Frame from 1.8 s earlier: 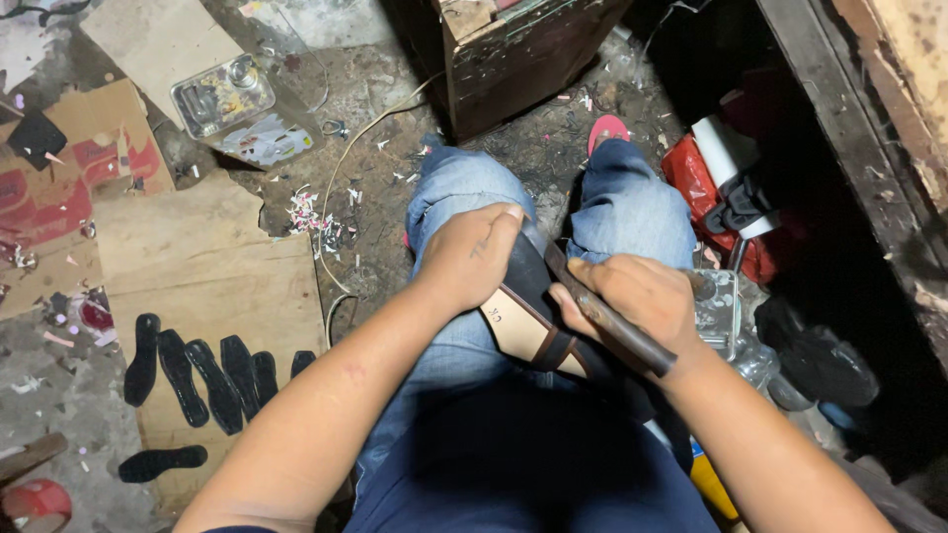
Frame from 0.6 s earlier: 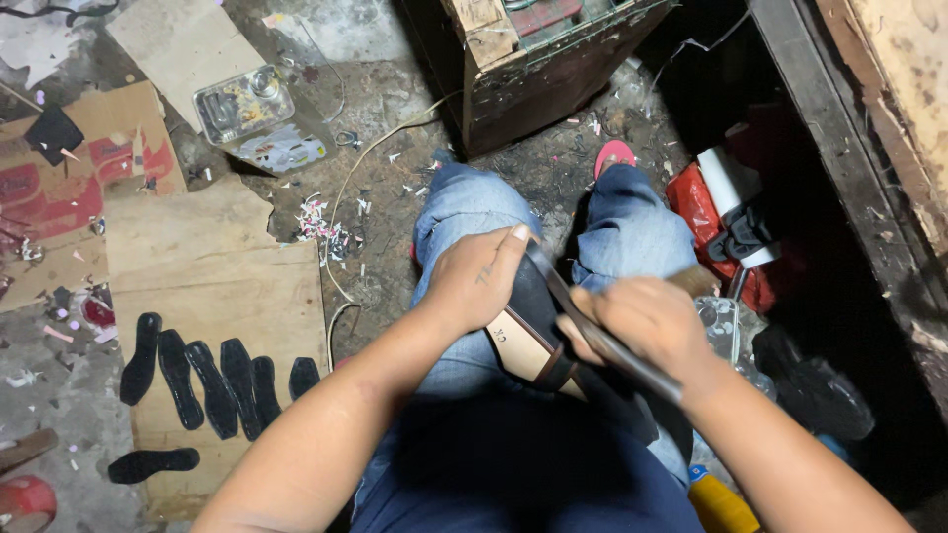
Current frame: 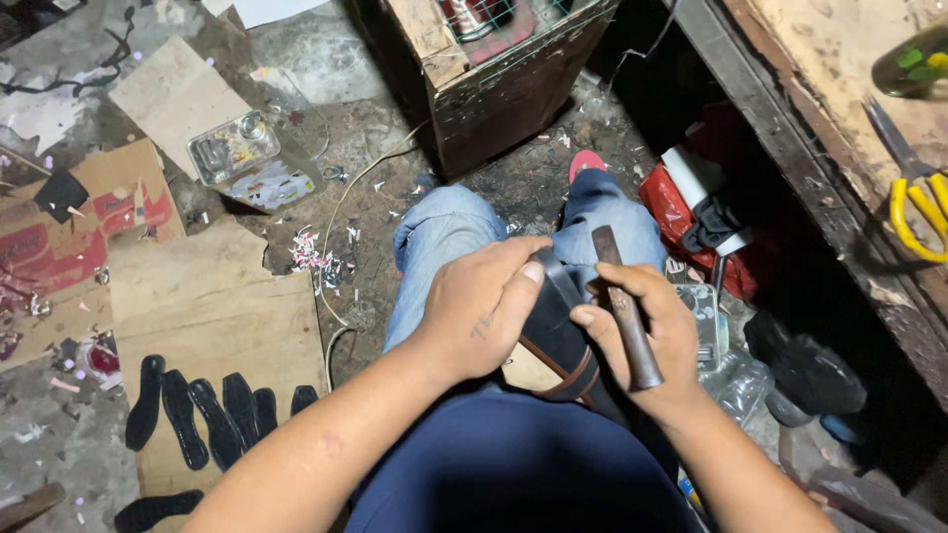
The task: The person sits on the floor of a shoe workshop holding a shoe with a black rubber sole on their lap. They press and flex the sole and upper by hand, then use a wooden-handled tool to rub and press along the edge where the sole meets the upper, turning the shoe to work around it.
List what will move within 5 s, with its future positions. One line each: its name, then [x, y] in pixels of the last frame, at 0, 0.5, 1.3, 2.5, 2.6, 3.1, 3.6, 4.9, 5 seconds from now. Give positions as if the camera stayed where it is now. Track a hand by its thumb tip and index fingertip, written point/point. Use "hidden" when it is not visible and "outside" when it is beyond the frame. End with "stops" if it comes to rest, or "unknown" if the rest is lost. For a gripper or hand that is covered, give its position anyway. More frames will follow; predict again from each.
black shoe with brown strap on a last: [563, 338] [582, 345] [581, 351] [548, 333] [541, 329] [527, 322] [529, 316] [538, 320] [540, 322]
wooden-handled cobbler's hammer: [625, 308] [642, 291] [636, 310] [632, 354] [619, 352] [576, 310] [591, 327] [610, 255] [630, 278]
left hand: [533, 269]/[547, 244] [553, 273]/[566, 250] [558, 281]/[563, 256] [526, 241]/[523, 235] [518, 241]/[516, 236] [513, 235]/[511, 232] [512, 232]/[514, 231] [491, 217]/[511, 232] [491, 221]/[513, 233]
right hand: [575, 312]/[599, 271] [599, 283]/[610, 247] [596, 312]/[615, 266] [586, 356]/[590, 307] [577, 351]/[579, 304] [538, 302]/[548, 272] [549, 302]/[557, 280] [559, 244]/[566, 214] [580, 269]/[588, 234]

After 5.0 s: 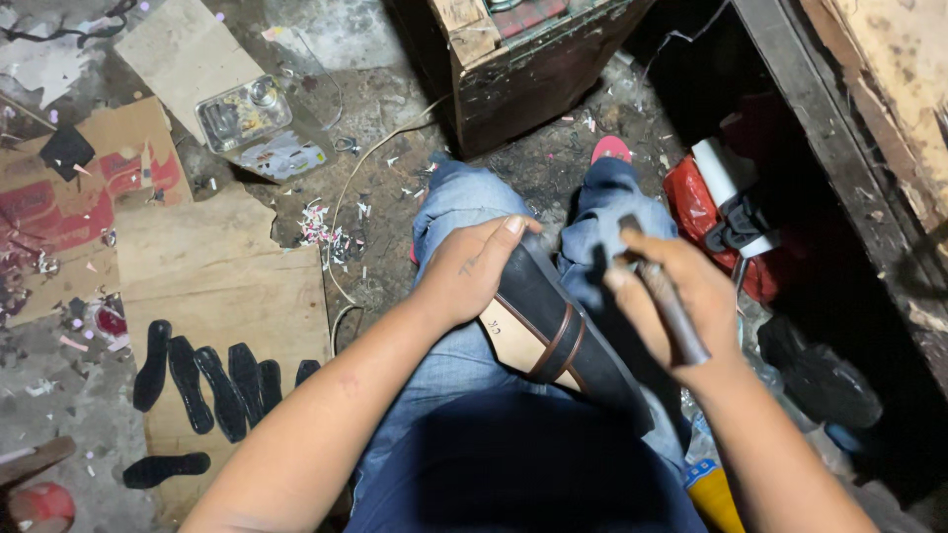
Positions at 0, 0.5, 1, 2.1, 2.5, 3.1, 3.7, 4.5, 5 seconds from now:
black shoe with brown strap on a last: [560, 332] [615, 366] [617, 367] [636, 386] [587, 356] [568, 354] [568, 358] [583, 360] [592, 360]
wooden-handled cobbler's hammer: [664, 296] [673, 295] [739, 430] [717, 359] [664, 355] [650, 392] [673, 401] [702, 343] [714, 318]
left hand: [516, 222]/[537, 233] [625, 289]/[628, 247] [614, 296]/[621, 257] [640, 412]/[662, 306] [548, 283]/[557, 245] [535, 255]/[555, 260] [563, 271]/[555, 266] [577, 296]/[569, 257] [603, 301]/[587, 257]
right hand: [609, 281]/[621, 244] [616, 280]/[653, 235] [669, 395]/[708, 344] [654, 351]/[673, 296] [620, 357]/[628, 303] [612, 395]/[625, 336] [614, 377]/[629, 344] [641, 343]/[636, 316] [661, 322]/[638, 318]

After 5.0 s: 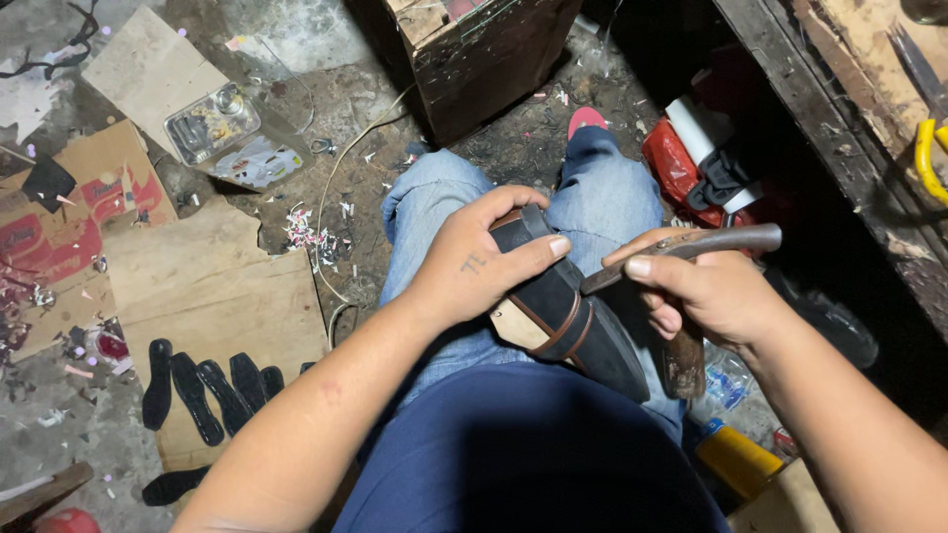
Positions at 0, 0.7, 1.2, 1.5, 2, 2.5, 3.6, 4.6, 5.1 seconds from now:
black shoe with brown strap on a last: [563, 311] [554, 306] [492, 239] [493, 253] [490, 221] [460, 166] [459, 187] [461, 185] [490, 220]
wooden-handled cobbler's hammer: [681, 259] [690, 282] [730, 284] [676, 345] [615, 307] [585, 254] [581, 256] [601, 189] [618, 182]
left hand: [565, 251]/[549, 212] [527, 236]/[523, 223] [522, 286]/[504, 184] [530, 287]/[514, 198] [524, 239]/[522, 157] [501, 182]/[491, 103] [491, 198]/[485, 122] [499, 235]/[450, 121] [515, 263]/[491, 172]
right hand: [630, 269]/[610, 270] [647, 271]/[655, 298] [655, 287]/[671, 242] [593, 324]/[622, 265] [548, 272]/[579, 227] [523, 223]/[548, 168] [515, 220]/[539, 166] [536, 212]/[585, 108] [542, 175]/[562, 105]

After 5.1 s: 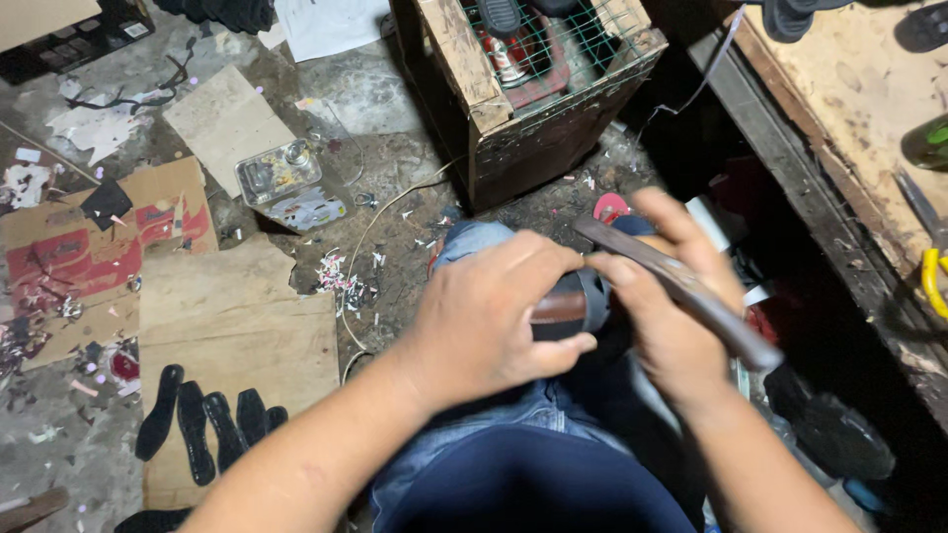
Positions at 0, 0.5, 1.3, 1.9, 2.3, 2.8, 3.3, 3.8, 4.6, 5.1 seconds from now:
black shoe with brown strap on a last: [563, 305] [553, 276] [560, 302] [568, 313] [542, 313] [511, 298] [522, 337] [479, 280] [477, 270] [497, 262]
wooden-handled cobbler's hammer: [678, 287] [685, 385] [698, 385] [716, 411] [717, 404] [721, 411] [682, 460] [640, 436] [586, 378] [606, 390]
left hand: [583, 346]/[574, 268] [577, 312]/[576, 240] [574, 346]/[582, 272] [587, 348]/[590, 274] [582, 378]/[590, 306] [567, 395]/[567, 331] [491, 325]/[479, 278] [467, 299]/[494, 278] [471, 288]/[481, 266] [480, 287]/[491, 262]
right hand: [612, 273]/[632, 217] [615, 343]/[636, 303] [611, 355]/[617, 311] [625, 378]/[633, 340] [624, 389]/[625, 343] [627, 390]/[626, 341] [622, 437]/[629, 400] [581, 415]/[597, 374] [539, 354]/[555, 327] [555, 387]/[564, 355]

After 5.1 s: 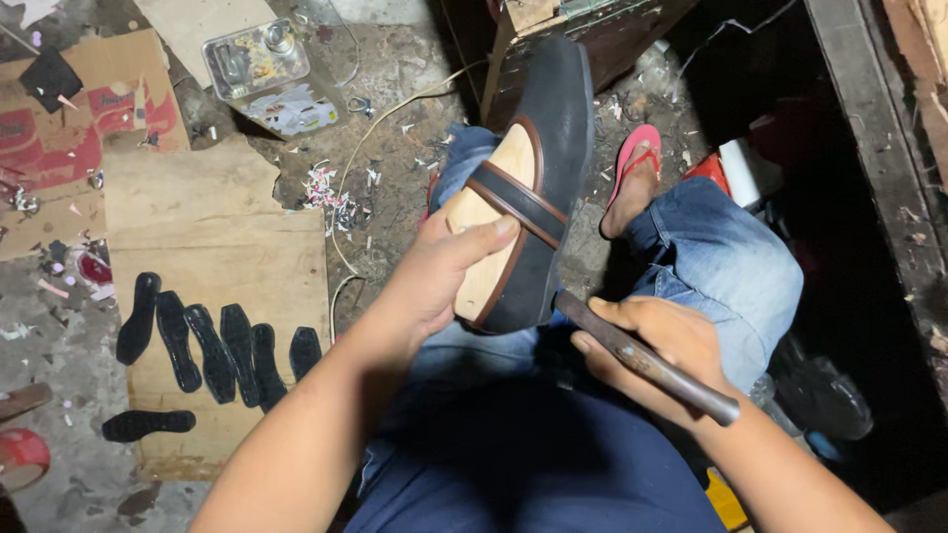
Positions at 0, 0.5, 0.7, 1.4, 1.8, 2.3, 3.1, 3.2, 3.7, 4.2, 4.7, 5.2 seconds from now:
black shoe with brown strap on a last: [527, 195] [520, 173] [507, 159] [489, 173] [486, 163] [479, 159] [508, 155] [508, 153] [500, 156] [485, 156] [508, 179] [567, 182]
wooden-handled cobbler's hammer: [640, 357] [605, 331] [604, 312] [606, 303] [602, 298] [588, 323] [595, 298] [594, 296] [607, 255] [596, 269] [670, 322] [702, 347]
left hand: [506, 225]/[519, 195] [497, 201]/[511, 173] [488, 191]/[502, 164] [469, 172]/[493, 172] [466, 159]/[490, 158] [456, 149]/[480, 149] [485, 177]/[498, 156] [489, 177]/[499, 154] [479, 171]/[494, 154] [466, 167]/[479, 145] [468, 181]/[495, 163] [558, 284]/[533, 207]
right hand: [580, 346]/[595, 313] [551, 314]/[559, 286] [546, 299]/[549, 270] [546, 305]/[553, 276] [540, 293]/[553, 271] [535, 294]/[555, 279] [539, 285]/[555, 262] [540, 285]/[555, 262] [545, 256]/[566, 238] [544, 249]/[570, 231] [614, 314]/[640, 244] [645, 329]/[686, 260]

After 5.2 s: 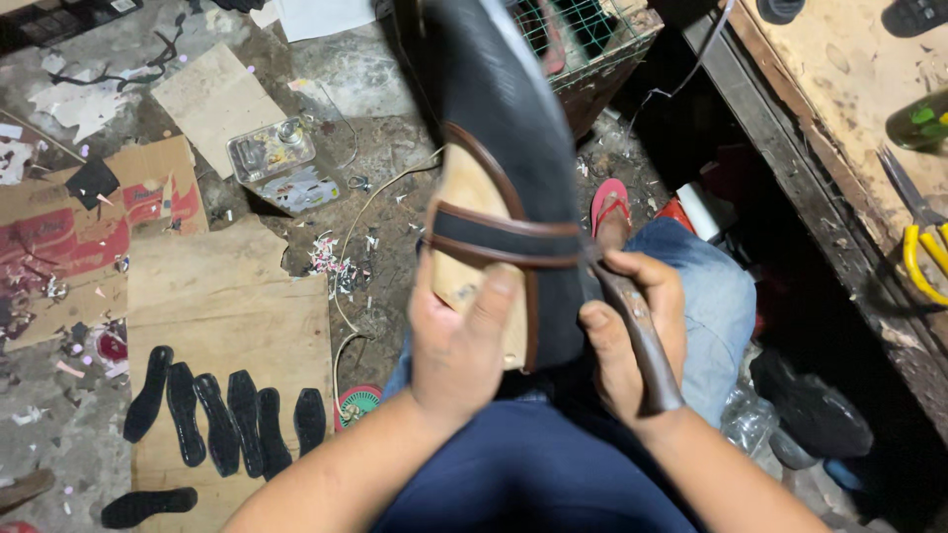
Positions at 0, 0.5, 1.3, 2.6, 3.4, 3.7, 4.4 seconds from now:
black shoe with brown strap on a last: [507, 200] [514, 264] [519, 364] [515, 368] [530, 375] [527, 376] [500, 349]
wooden-handled cobbler's hammer: [637, 326] [658, 361] [677, 434] [696, 525] [739, 429] [700, 429] [651, 397]
left hand: [500, 266]/[480, 218] [464, 251]/[501, 239] [460, 239]/[461, 235] [487, 259]/[458, 246] [474, 257]/[502, 283] [468, 264]/[503, 291] [475, 242]/[453, 245]
right hand: [588, 314]/[616, 259] [607, 355]/[624, 301] [634, 439]/[628, 385] [633, 493]/[658, 446] [690, 414]/[697, 367] [644, 431]/[659, 371] [599, 400]/[612, 358]

